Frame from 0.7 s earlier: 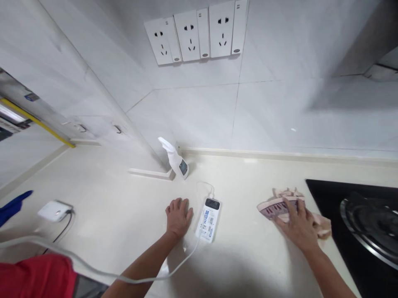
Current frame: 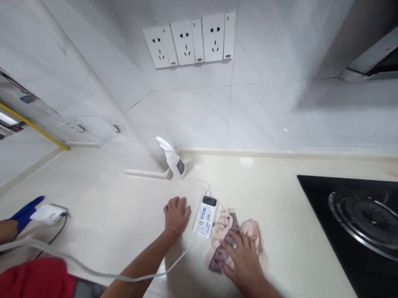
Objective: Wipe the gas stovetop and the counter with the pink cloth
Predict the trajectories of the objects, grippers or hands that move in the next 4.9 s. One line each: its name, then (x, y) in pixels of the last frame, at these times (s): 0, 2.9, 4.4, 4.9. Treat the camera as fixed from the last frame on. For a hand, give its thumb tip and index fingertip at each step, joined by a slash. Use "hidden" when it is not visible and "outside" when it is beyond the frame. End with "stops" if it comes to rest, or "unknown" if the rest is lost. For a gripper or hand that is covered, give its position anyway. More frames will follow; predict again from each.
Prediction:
pink cloth with purple trim: (233, 242) (299, 255) (286, 234) (265, 182)
right hand: (224, 263)/(221, 242) (300, 274)/(299, 249) (282, 237)/(279, 228) (259, 182)/(265, 177)

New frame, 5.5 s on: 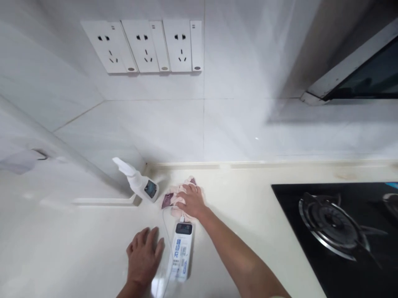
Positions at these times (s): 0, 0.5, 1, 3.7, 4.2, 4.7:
pink cloth with purple trim: (182, 197) (258, 195) (246, 289) (243, 274) outside outside
right hand: (176, 204)/(177, 196) (255, 195)/(256, 189) outside (239, 292)/(240, 275) outside (363, 296)/(366, 287)

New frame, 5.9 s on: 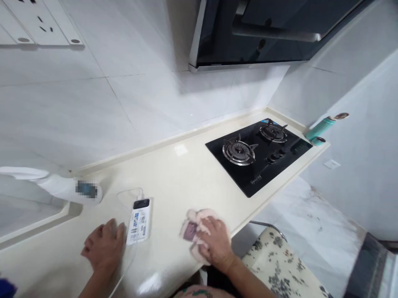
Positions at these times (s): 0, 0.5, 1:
pink cloth with purple trim: (200, 233) (270, 193) (275, 187)
white power bank: (139, 220) (140, 221) (149, 216)
left hand: (119, 223)/(112, 222) (132, 226)/(125, 225) (152, 220)/(141, 218)
right hand: (200, 249)/(196, 235) (268, 193)/(271, 189) (271, 186)/(276, 184)

